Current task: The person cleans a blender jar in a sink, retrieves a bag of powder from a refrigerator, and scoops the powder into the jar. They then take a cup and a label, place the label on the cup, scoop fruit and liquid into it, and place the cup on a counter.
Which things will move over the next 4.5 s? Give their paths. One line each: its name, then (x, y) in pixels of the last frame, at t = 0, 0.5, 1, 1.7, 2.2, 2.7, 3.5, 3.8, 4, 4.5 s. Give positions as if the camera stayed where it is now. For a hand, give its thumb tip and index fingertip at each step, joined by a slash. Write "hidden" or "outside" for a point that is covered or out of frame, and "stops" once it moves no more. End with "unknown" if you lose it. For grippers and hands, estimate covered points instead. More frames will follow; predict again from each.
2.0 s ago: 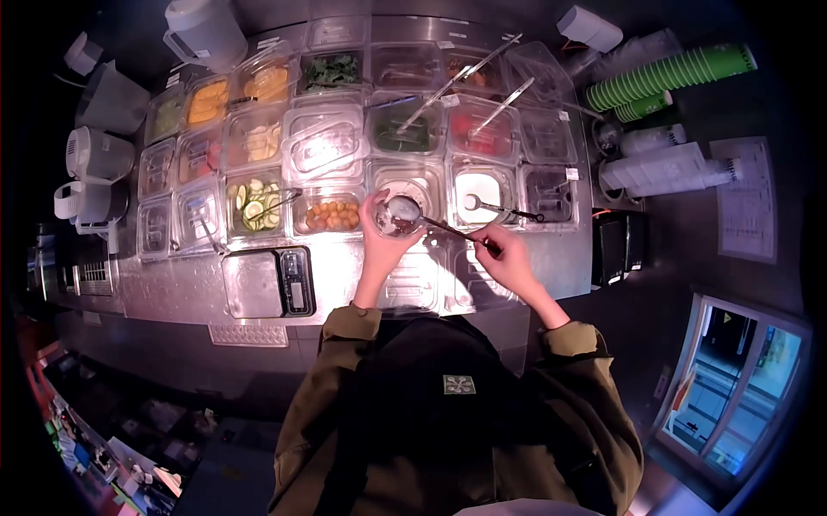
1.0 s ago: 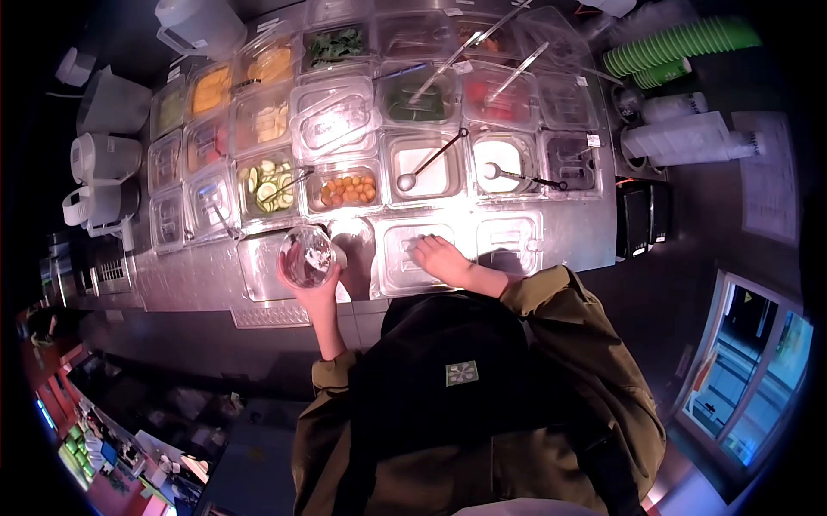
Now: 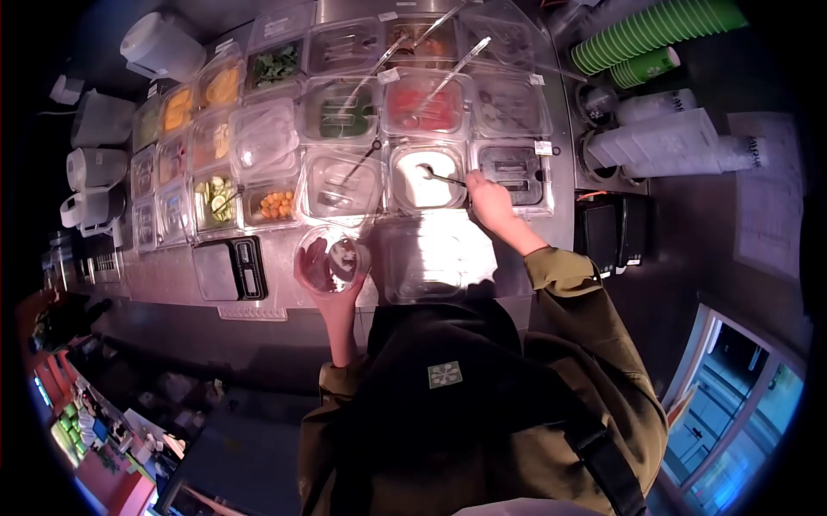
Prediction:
clear plastic cup: (331, 261) (399, 233) (425, 208) (406, 218) (340, 289) (346, 314) (365, 307) (371, 304) (375, 302) (374, 295)
long-handled black measuring spoon: (454, 181) (463, 198) (491, 223) (503, 230) (433, 224) stops
clear square container lid: (424, 255) (424, 255) (424, 255) (424, 255) (433, 259) (438, 212) (424, 182) (425, 176) (425, 177) (431, 180)
left hand: (366, 271)/(298, 248) (431, 236)/(373, 217) (453, 217)/(396, 185) (432, 232)/(375, 202) (367, 291)/(306, 282) (368, 314)/(311, 308) (395, 312)/(338, 302) (403, 311)/(348, 298) (404, 313)/(348, 296) (404, 308)/(347, 287)
right hand: (477, 196)/(472, 185) (482, 206)/(488, 207) (521, 236)/(521, 222) (511, 229)/(515, 229) (442, 256)/(443, 243) (444, 232)/(442, 226) (432, 201)/(431, 194) (429, 186)/(426, 175) (445, 172)/(446, 152) (455, 189)/(457, 146)

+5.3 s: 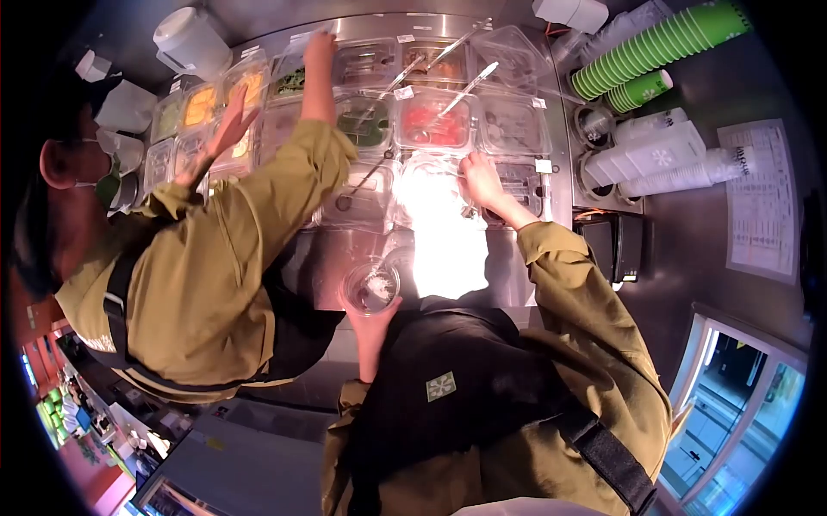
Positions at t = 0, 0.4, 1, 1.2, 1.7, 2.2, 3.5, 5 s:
clear plastic cup: (372, 286) (364, 284) (363, 283) (361, 283) (359, 287) (365, 313) (425, 262) (399, 294)
clear square container lid: (510, 59) (510, 59) (510, 59) (510, 59) (510, 59) (510, 59) (504, 5) (436, 58)
left hand: (400, 299)/(347, 275) (395, 297)/(347, 271) (391, 296)/(337, 271) (390, 296)/(335, 271) (386, 298)/(333, 277) (393, 323)/(338, 304) (452, 280)/(401, 250) (434, 300)/(369, 290)
right hand: (460, 179)/(462, 165) (456, 166)/(456, 154) (454, 164)/(451, 155) (447, 171)/(447, 155) (411, 209)/(400, 179) (379, 220)/(365, 192) (539, 12)/(542, 8) (430, 87)/(428, 58)

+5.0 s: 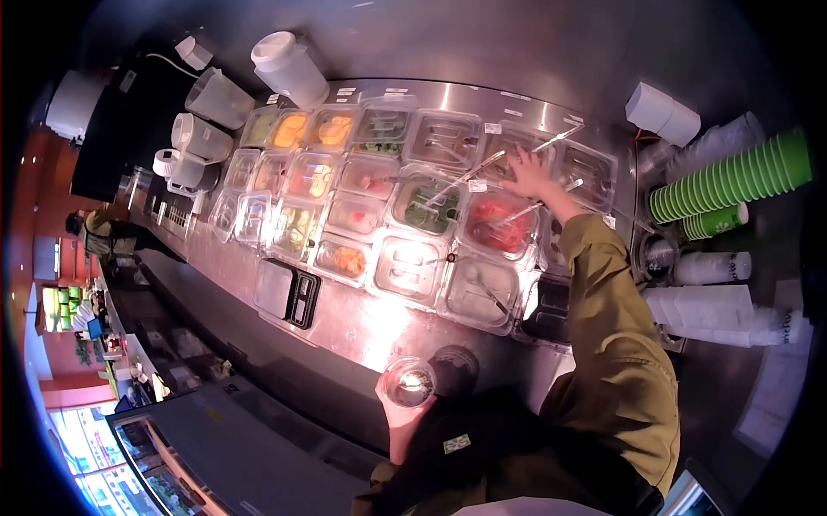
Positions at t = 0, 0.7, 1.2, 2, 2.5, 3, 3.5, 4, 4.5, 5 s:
clear plastic cup: (410, 382) (402, 389) (367, 395) (198, 383) (149, 315) (122, 295) (105, 279) (101, 281) (97, 254) (102, 219)
left hand: (438, 397)/(385, 370) (428, 405)/(380, 378) (396, 409)/(351, 386) (216, 388)/(197, 378) (159, 317)/(152, 316) (128, 294)/(124, 297) (110, 277)/(106, 283) (104, 278)/(102, 284) (100, 255)/(98, 254) (102, 228)/(102, 224)
right hand: (503, 186)/(510, 152) (516, 193)/(499, 156) (429, 218)/(425, 195) (240, 243)/(237, 226) (207, 225)/(207, 214) (158, 275)/(163, 270) (142, 256)/(147, 254) (116, 271)/(116, 270) (103, 259)/(102, 254) (102, 224)/(104, 218)

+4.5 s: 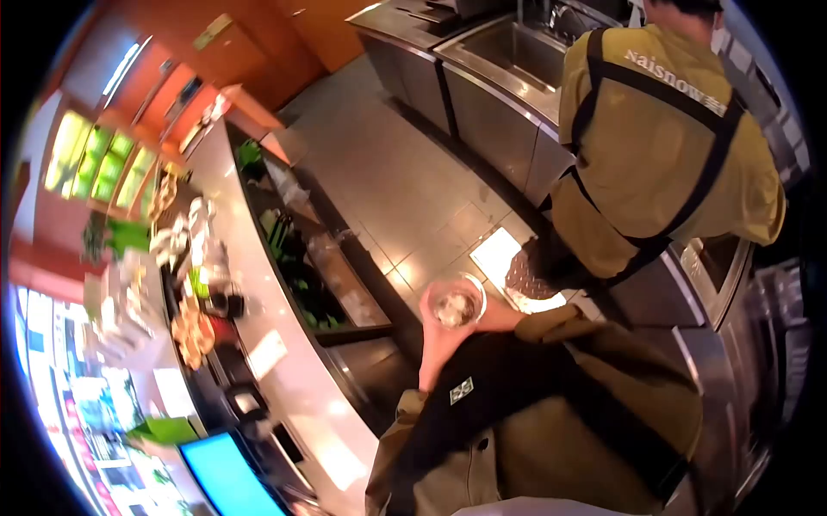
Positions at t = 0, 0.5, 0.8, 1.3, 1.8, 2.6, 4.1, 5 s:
clear plastic cup: (455, 303) (444, 90) (541, 87) (585, 90) stops
green paper cup of orange-brown drink: hidden (653, 126) (653, 126) (653, 126) (653, 126) (653, 126) (656, 130) (577, 80)
left hand: (474, 320)/(431, 288) (407, 115)/(406, 99) (438, 45)/(444, 40) (479, 28)/(486, 29) (493, 29)/(498, 29) (508, 87)/(526, 85) (651, 137)/(664, 124) (563, 87)/(587, 74)
right hand: (454, 330)/(446, 293) (428, 104)/(449, 95) (521, 89)/(546, 96) (574, 87)/(591, 103) (511, 110)/(507, 115) (410, 167)/(412, 167) (642, 142)/(665, 142) (556, 97)/(585, 91)

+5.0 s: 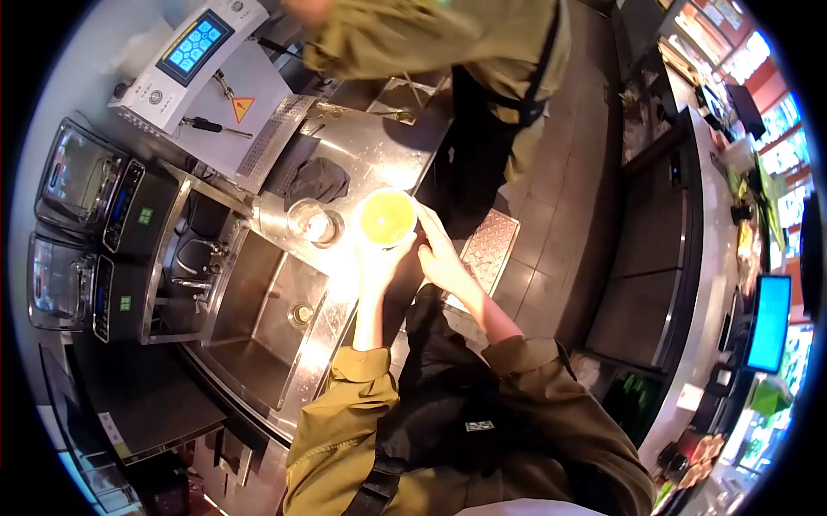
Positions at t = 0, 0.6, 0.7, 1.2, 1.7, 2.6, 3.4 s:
green paper cup of orange-brown drink: (388, 219) (506, 384) (530, 410) (603, 502) (634, 515) (654, 490) (652, 489)
left hand: (415, 239)/(371, 203) (517, 409)/(503, 364) (534, 437)/(534, 392) (585, 514)/(620, 490) outside/(649, 504) (643, 500)/(665, 483) (646, 497)/(660, 486)
right hand: (428, 249)/(413, 204) (524, 420)/(548, 392) (535, 443)/(564, 419) outside outside (635, 509)/(652, 503) unknown

